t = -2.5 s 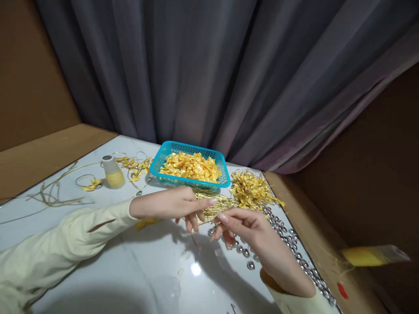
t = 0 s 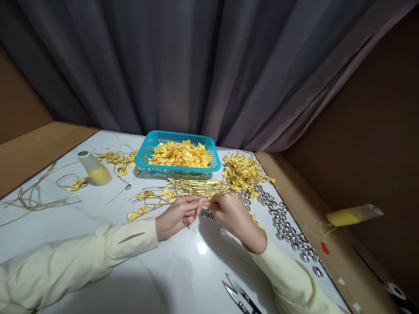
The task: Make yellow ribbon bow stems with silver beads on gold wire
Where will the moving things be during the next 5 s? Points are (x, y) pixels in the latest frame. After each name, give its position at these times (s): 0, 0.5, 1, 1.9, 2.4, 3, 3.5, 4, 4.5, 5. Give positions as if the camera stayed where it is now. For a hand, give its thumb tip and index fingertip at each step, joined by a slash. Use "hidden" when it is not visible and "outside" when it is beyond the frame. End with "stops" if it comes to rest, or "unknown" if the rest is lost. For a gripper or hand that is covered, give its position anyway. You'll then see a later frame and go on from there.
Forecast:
gold wire stem: (202, 206) (208, 208) (209, 210) (214, 220) (214, 220) (215, 221) (214, 218) (210, 220) (214, 221) (215, 218)
left hand: (205, 202)/(205, 206) (211, 209)/(205, 224) (211, 216)/(207, 222) (213, 222)/(214, 224) (213, 222)/(214, 225) (215, 222)/(214, 226) (217, 220)/(210, 232) (214, 219)/(209, 227) (214, 221)/(215, 229) (213, 219)/(219, 219)
right hand: (211, 202)/(215, 216) (214, 205)/(217, 217) (211, 209)/(217, 220) (214, 223)/(213, 232) (217, 224)/(211, 225) (219, 224)/(214, 229) (220, 224)/(213, 226) (222, 223)/(213, 212) (222, 224)/(217, 231) (223, 225)/(220, 237)

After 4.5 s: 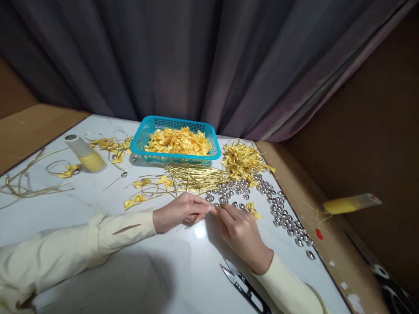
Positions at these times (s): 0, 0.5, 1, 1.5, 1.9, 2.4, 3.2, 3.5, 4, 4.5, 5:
left hand: (213, 208)/(215, 216) (212, 206)/(218, 207) (211, 203)/(217, 204) (211, 205)/(219, 204) (213, 211)/(220, 212) (210, 213)/(218, 215) (212, 212)/(213, 217) stops
right hand: (222, 211)/(216, 218) (222, 212)/(219, 223) (218, 205)/(221, 198) (222, 211)/(218, 219) (226, 223)/(219, 227) (228, 221)/(221, 225) (214, 213)/(206, 216) (215, 213)/(212, 221) (218, 212)/(212, 214) stops

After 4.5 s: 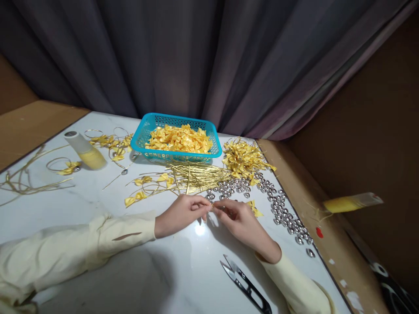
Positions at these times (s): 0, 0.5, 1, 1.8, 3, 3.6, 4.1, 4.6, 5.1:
left hand: (212, 207)/(213, 213) (212, 208)/(212, 214) (211, 209)/(211, 216) (211, 206)/(210, 214) (210, 205)/(209, 217) (212, 210)/(211, 211) (208, 214)/(210, 211) (203, 215)/(214, 207) (209, 214)/(209, 212)
right hand: (217, 209)/(210, 211) (217, 209)/(210, 213) (216, 212)/(209, 220) (217, 212)/(208, 210) (217, 213)/(208, 209) (219, 213)/(210, 213) stops

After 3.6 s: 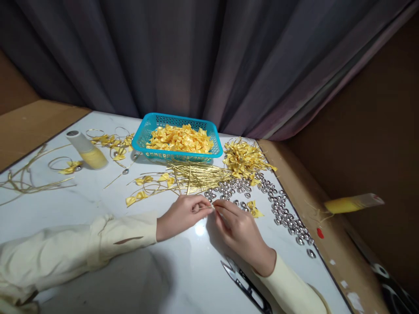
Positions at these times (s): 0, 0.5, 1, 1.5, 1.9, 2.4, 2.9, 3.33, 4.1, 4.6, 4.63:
left hand: (212, 210)/(211, 211) (209, 214)/(210, 211) (204, 215)/(215, 207) (209, 214)/(210, 212) (209, 210)/(211, 211) stops
right hand: (219, 213)/(210, 213) (217, 212)/(209, 215) (217, 211)/(208, 213) (217, 211)/(208, 213) (217, 211)/(209, 212) (220, 208)/(216, 208) (218, 210)/(214, 209) (218, 211)/(211, 210) (220, 208)/(214, 206) stops

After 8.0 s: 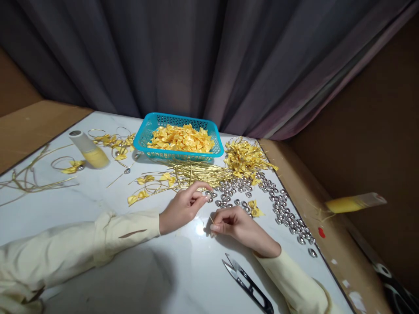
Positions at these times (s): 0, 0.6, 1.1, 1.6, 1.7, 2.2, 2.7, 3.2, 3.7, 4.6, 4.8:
gold wire stem: (212, 222) (218, 225) (233, 218) (249, 224) (248, 224) (209, 232) (207, 229) (235, 233) (237, 228) (208, 287) (197, 308)
yellow ribbon bow: (137, 197) (137, 197) (137, 197) (137, 197) (137, 197) (137, 197) (137, 197) (137, 197) (144, 195) (142, 252) (154, 265)
left hand: (208, 197)/(211, 193) (211, 200)/(217, 198) (212, 201)/(217, 194) (209, 210)/(219, 200) (210, 211)/(218, 200) (215, 219)/(219, 203) (217, 221)/(220, 207) (134, 187)/(134, 185) (135, 203)/(144, 194) (150, 251)/(156, 223) (160, 262)/(162, 243)
right hand: (207, 226)/(213, 237) (217, 235)/(224, 239) (240, 226)/(242, 231) (266, 233)/(267, 238) (263, 234)/(268, 241) (215, 230)/(215, 214) (208, 230)/(208, 232) (237, 227)/(236, 231) (241, 218)/(234, 213) outside outside

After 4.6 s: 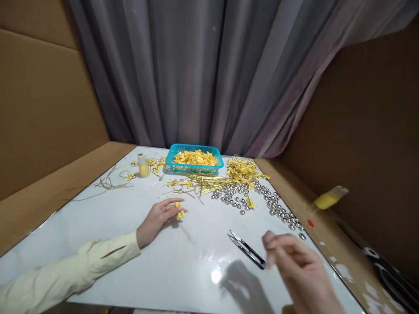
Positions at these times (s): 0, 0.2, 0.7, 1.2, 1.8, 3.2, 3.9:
gold wire stem: (216, 224) (210, 230) (196, 229) (199, 231) (202, 234) (200, 223) (203, 210)
yellow ribbon bow: (179, 209) (186, 216) (194, 220) (197, 226) (197, 226) (195, 222) (202, 210)
left hand: (184, 207)/(184, 202) (189, 213)/(188, 213) (195, 219)/(194, 217) (196, 219)/(195, 235) (197, 224)/(197, 239) (197, 222)/(198, 223) (204, 208)/(202, 214)
right hand: (271, 244)/(269, 248) (210, 235)/(209, 239) (197, 230)/(193, 232) (200, 230)/(199, 234) (204, 229)/(201, 233) (207, 234)/(199, 236) (204, 209)/(203, 213)

